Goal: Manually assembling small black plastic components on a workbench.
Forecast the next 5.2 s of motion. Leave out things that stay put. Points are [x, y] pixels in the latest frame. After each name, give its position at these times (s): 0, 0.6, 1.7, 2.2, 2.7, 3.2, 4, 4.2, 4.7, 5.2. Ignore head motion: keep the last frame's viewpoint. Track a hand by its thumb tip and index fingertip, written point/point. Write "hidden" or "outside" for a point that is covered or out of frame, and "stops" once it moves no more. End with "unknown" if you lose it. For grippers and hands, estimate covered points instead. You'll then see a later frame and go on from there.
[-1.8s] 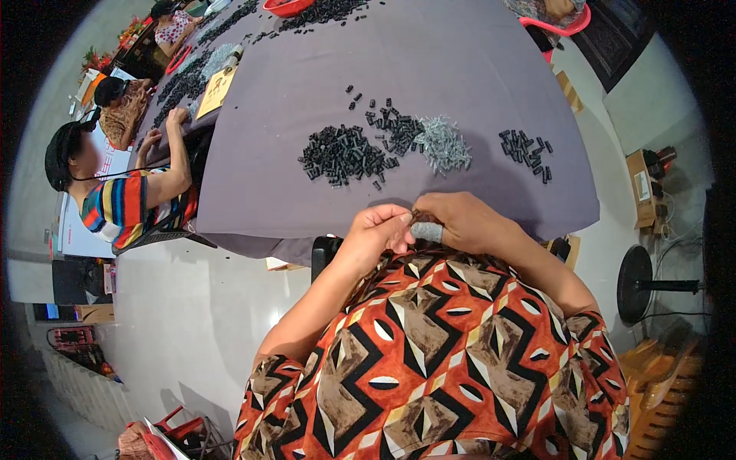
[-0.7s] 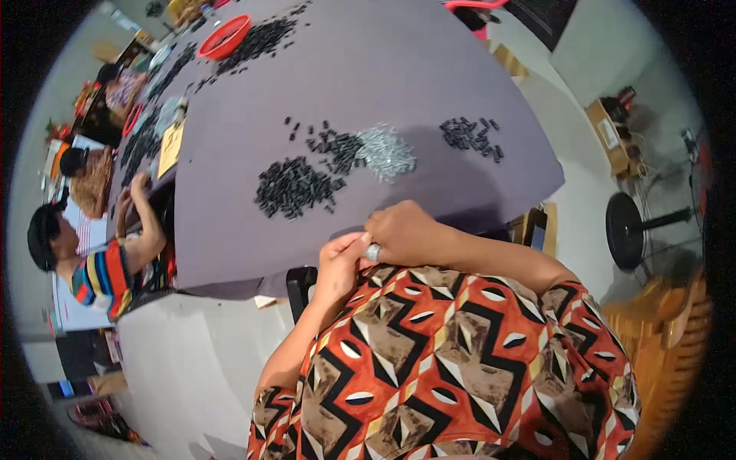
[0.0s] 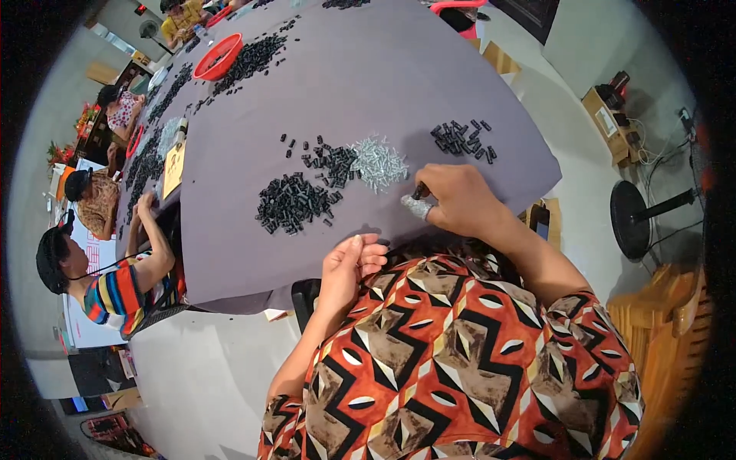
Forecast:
small black plastic sleeve: hidden hidden hidden hidden hidden [348, 209] [377, 258] [353, 236] stops
left hand: [354, 237]/[373, 236] [355, 239]/[374, 239] [327, 230]/[324, 221] [328, 229]/[322, 226] [337, 201]/[332, 190] [347, 216]/[341, 214] [373, 256]/[378, 249] [348, 240]/[351, 235] stops
right hand: [411, 201]/[424, 188] [409, 207]/[422, 196] [393, 193]/[393, 186] [400, 203]/[396, 194] [400, 209]/[389, 197] [388, 209]/[383, 199] [381, 248]/[378, 241] [359, 208]/[356, 199] [359, 195]/[346, 190] [359, 239]/[358, 233]

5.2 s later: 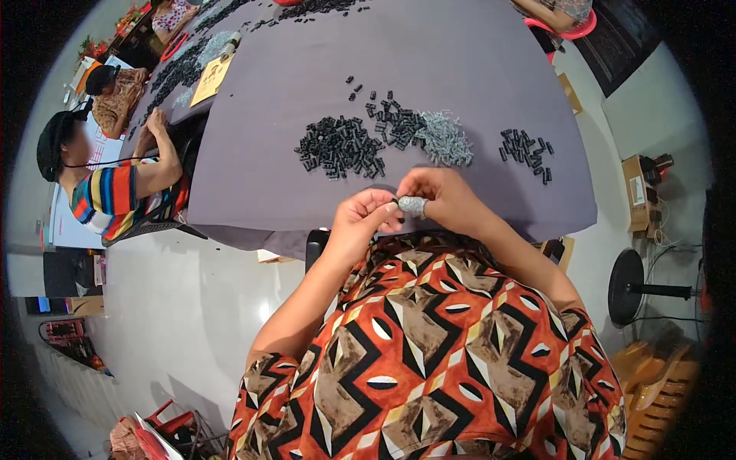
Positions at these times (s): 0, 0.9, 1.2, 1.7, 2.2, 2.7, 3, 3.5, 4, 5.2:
small black plastic sleeve: [394, 201] [405, 223] [406, 209] [408, 209] [408, 212] hidden hidden hidden hidden hidden
left hand: [391, 204]/[396, 200] [398, 223]/[405, 222] [396, 209]/[402, 205] [401, 212]/[406, 208] [399, 210]/[411, 215] [405, 213]/[416, 215] [406, 211]/[421, 214] [359, 170]/[356, 154] [387, 154]/[390, 143] [391, 160]/[393, 157]
right hand: [404, 205]/[404, 200] [423, 228]/[413, 219] [420, 221]/[404, 190] [414, 225]/[414, 204] [415, 226]/[416, 209] [416, 227]/[418, 213] [414, 223]/[423, 209] [513, 155]/[517, 141] [439, 176]/[436, 162] [437, 178]/[431, 165]

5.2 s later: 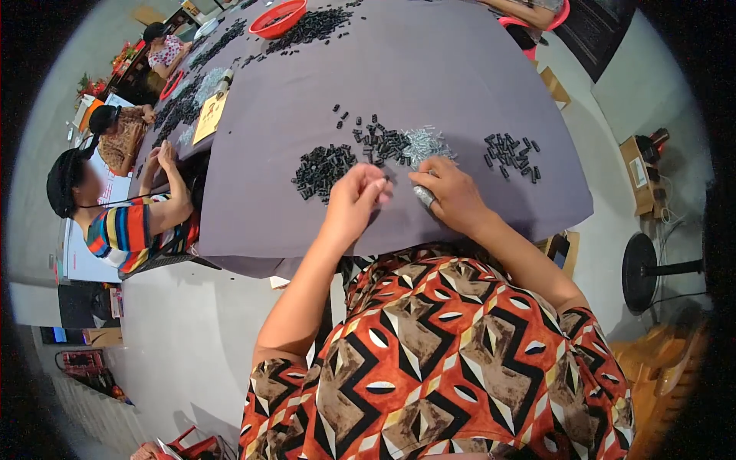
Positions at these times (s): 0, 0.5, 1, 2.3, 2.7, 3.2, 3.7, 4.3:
small black plastic sleeve: [386, 179] [386, 203] [379, 199] hidden [379, 207] [382, 213] [387, 218] hidden
small black plastic cap: hidden [386, 182] [386, 182] [386, 182] [387, 191] [389, 202] [391, 214] hidden
left hand: [381, 181]/[382, 178] [379, 203]/[387, 199] [372, 195]/[380, 191] [391, 222]/[400, 219] [373, 207]/[388, 212] [375, 209]/[391, 218] [383, 213]/[394, 229] [390, 220]/[392, 226]
right hand: [428, 193]/[420, 181] [420, 192]/[419, 185] [408, 210]/[405, 203] [403, 218]/[400, 215] [401, 181]/[385, 173] [396, 199]/[388, 194] [397, 216]/[393, 214] [406, 223]/[405, 217]

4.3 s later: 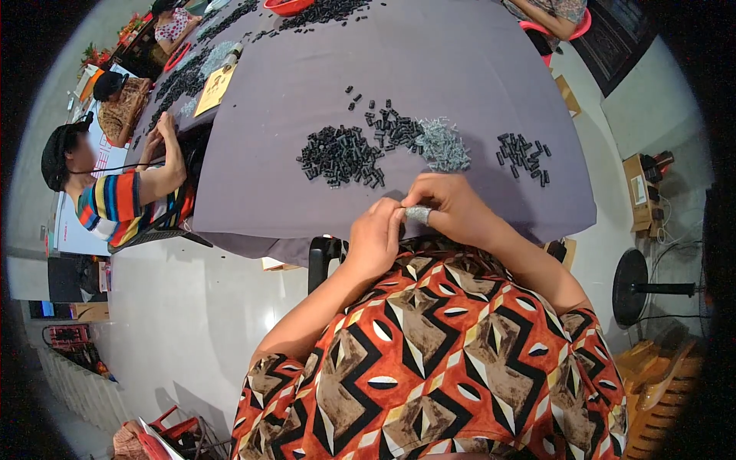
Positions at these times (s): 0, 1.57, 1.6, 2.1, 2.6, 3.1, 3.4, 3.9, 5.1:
small black plastic sleeve: hidden hidden hidden hidden hidden hidden [403, 119] [392, 181] [408, 200]
left hand: [398, 209]/[399, 216] [406, 215]/[417, 218] [406, 216]/[417, 218] [406, 215]/[417, 222] [389, 191]/[394, 180] [399, 123]/[405, 115] [396, 122]/[401, 115] [392, 187]/[390, 177] [407, 207]/[406, 196]
right hand: [415, 213]/[414, 207] [411, 232]/[413, 211] [411, 233]/[413, 212] [413, 232]/[415, 218] [495, 153]/[504, 141] [479, 166]/[480, 148] [477, 173]/[476, 158] [459, 187]/[459, 172] [437, 194]/[427, 177]

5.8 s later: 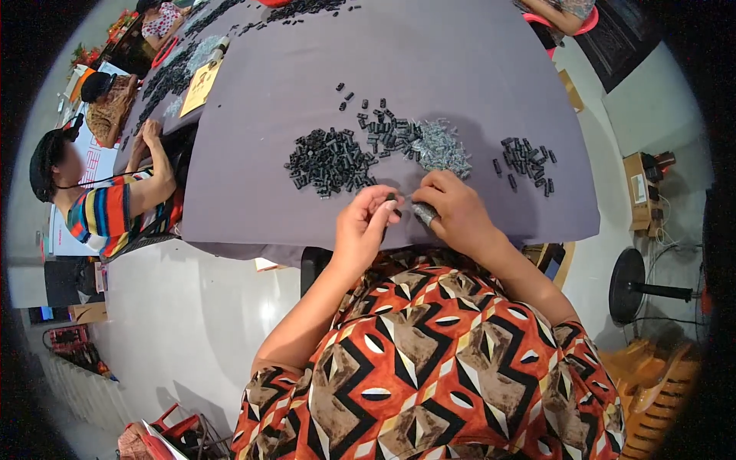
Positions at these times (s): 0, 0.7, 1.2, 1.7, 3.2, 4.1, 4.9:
small black plastic sleeve: [391, 198] [391, 197] [374, 190] [398, 200] [362, 206] [367, 208] [387, 218]
left hand: [389, 203]/[392, 192] [391, 205]/[394, 190] [367, 191]/[372, 185] [389, 202]/[394, 197] [359, 211]/[363, 205] [366, 213]/[369, 210] [383, 225]/[390, 219]
right hand: [428, 212]/[421, 198] [436, 207]/[431, 191] [430, 214]/[423, 198] [430, 210]/[423, 191] [426, 194]/[421, 178] [402, 197]/[387, 183] [396, 220]/[395, 214]

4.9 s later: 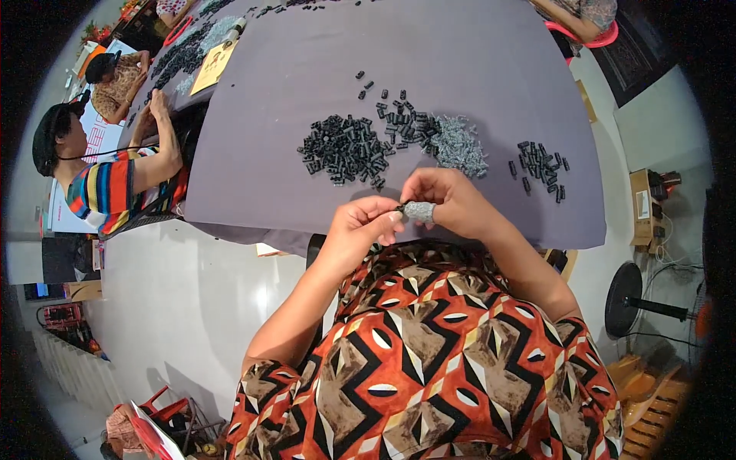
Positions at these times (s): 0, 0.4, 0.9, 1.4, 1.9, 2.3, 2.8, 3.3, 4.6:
small black plastic sleeve: [399, 209] [399, 216] [399, 220] [404, 226] [409, 213] [415, 214] [422, 216] hidden hidden
left hand: [395, 215]/[402, 210] [393, 218]/[401, 219] [391, 222]/[400, 225] [395, 225]/[402, 228] [404, 218]/[408, 213] [397, 228]/[400, 225] [391, 212]/[402, 214] [369, 191]/[368, 180] [368, 183]/[363, 177]
right hand: [409, 211]/[408, 205] [412, 218]/[407, 211] [409, 223]/[405, 214] [420, 229]/[409, 220] [417, 234]/[406, 197] [405, 242]/[409, 226] [422, 226]/[433, 213] [519, 177]/[526, 165] [447, 198]/[448, 190]

